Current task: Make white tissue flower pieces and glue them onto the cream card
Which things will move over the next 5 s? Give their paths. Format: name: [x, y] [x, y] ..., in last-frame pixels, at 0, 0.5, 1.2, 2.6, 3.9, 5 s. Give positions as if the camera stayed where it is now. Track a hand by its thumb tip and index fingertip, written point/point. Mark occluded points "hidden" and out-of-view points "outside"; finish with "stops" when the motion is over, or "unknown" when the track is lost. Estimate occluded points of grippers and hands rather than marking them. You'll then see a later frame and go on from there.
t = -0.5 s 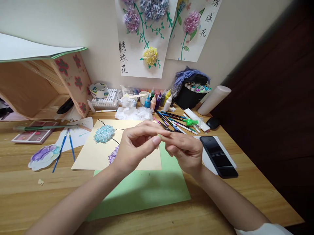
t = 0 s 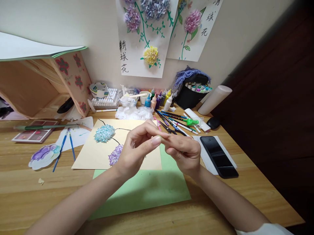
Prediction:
left hand: [162, 138]/[169, 139] [162, 138]/[167, 143] [161, 140]/[166, 144] [157, 128]/[159, 121] [159, 127]/[171, 122] [166, 135]/[172, 133]
right hand: [166, 151]/[161, 137] [165, 154]/[159, 139] [164, 155]/[160, 140] [181, 131]/[166, 122] [149, 150]/[147, 119] [156, 137]/[157, 108]

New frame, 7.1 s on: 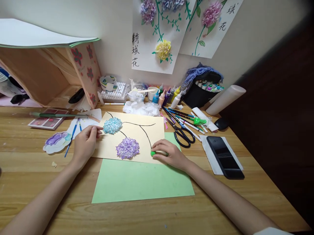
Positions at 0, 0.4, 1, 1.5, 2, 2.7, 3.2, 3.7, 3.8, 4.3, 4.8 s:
green clay piece: [153, 153] [153, 153] [154, 152] [154, 152] [153, 152] [153, 152] [152, 152] [153, 149] stops
right hand: [154, 156]/[152, 153] [159, 163]/[149, 153] [161, 162]/[151, 147] [160, 162]/[151, 148] unknown

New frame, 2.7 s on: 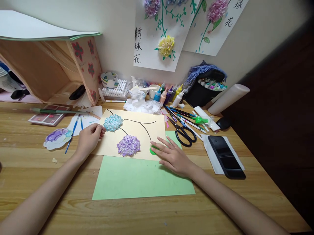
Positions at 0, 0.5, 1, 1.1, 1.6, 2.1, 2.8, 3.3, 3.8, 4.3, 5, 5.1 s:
green clay piece: [154, 150] [153, 150] [154, 147] [154, 146] [154, 145] [155, 146] [156, 143] [157, 143] [157, 145] stops
left hand: [101, 127]/[105, 131] [101, 127]/[106, 131] [102, 127]/[106, 131] [102, 127]/[106, 131] [102, 126]/[106, 131] [103, 126]/[106, 132] [167, 170]/[165, 148] [166, 172]/[164, 148] [165, 176]/[164, 150] [169, 178]/[166, 148] [162, 171]/[161, 149] [160, 168]/[159, 150]
right hand: [159, 162]/[150, 149] [158, 164]/[149, 148] [156, 161]/[150, 143] [156, 162]/[149, 145] [156, 165]/[149, 147] [159, 167]/[151, 149] [166, 155]/[160, 139] [165, 154]/[160, 139] [165, 155]/[161, 138] [166, 154]/[161, 138] [163, 152]/[157, 139] [164, 152]/[158, 141]

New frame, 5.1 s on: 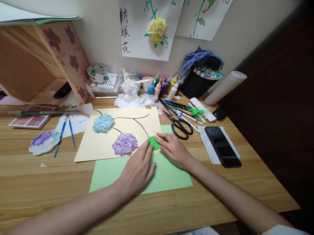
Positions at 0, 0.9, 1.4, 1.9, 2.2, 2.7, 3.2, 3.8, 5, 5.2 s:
green clay piece: [154, 143] [149, 139] [150, 139] [147, 139] [148, 139] stops
left hand: [156, 165]/[154, 146] [151, 154]/[149, 140] [150, 155]/[148, 141] [142, 154]/[149, 143] [143, 155]/[149, 146] [143, 155]/[148, 145] [148, 154]/[150, 141] [149, 155]/[150, 142] stops
right hand: [160, 147]/[153, 137] [156, 153]/[148, 138] [153, 145]/[144, 133] [151, 148]/[142, 137] [151, 149]/[142, 138] [153, 150]/[141, 144] [154, 142]/[147, 134] [157, 147]/[148, 141] [160, 146]/[152, 144] [160, 146]/[152, 144]

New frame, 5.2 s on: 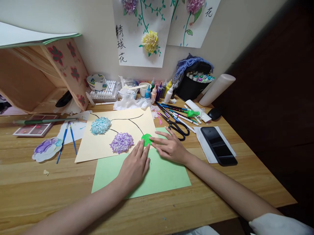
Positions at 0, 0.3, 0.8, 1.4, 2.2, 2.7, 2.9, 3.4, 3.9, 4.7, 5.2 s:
green clay in clear plastic wrap: [193, 114] [193, 114] [190, 111] [186, 130] [182, 129] [182, 129] [182, 128] [182, 129] [181, 129] [181, 129] [181, 126]
left hand: [149, 159]/[149, 145] [147, 157]/[152, 142] [163, 149]/[170, 136] [189, 135]/[189, 122] [182, 134]/[185, 121] [181, 133]/[185, 121] [180, 132]/[184, 120] [179, 132]/[185, 121] [181, 135]/[185, 121] [179, 130]/[176, 136] [180, 132]/[179, 125]
right hand: [158, 148]/[150, 147] [175, 123]/[173, 112] [193, 109]/[195, 109] [193, 122]/[188, 124] [190, 131]/[187, 128] [191, 135]/[187, 128] [191, 134]/[186, 127] [189, 135]/[185, 128] [185, 130]/[187, 133] [187, 129]/[192, 133] [189, 124]/[192, 126]

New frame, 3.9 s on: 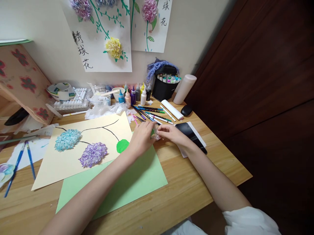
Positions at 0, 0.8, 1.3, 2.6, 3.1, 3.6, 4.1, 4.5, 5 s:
green clay in clear plastic wrap: [155, 131] [154, 130] [155, 128] [153, 126] [162, 130] stops
tiny pinch of green clay: hidden hidden hidden [175, 111] [136, 141] [121, 146] [121, 148] hidden hidden
left hand: [155, 136]/[157, 123] [150, 133]/[148, 139] [153, 134]/[151, 127] [154, 130]/[153, 130] [126, 169]/[135, 158] [114, 177]/[122, 167] [114, 175]/[122, 166] stops
right hand: [155, 132]/[158, 134] [157, 131]/[162, 133] [158, 125]/[162, 127] [176, 113]/[174, 113] [138, 141]/[137, 139] [126, 152]/[119, 147] [126, 153]/[121, 144] [125, 157]/[117, 150] [125, 155]/[119, 146]

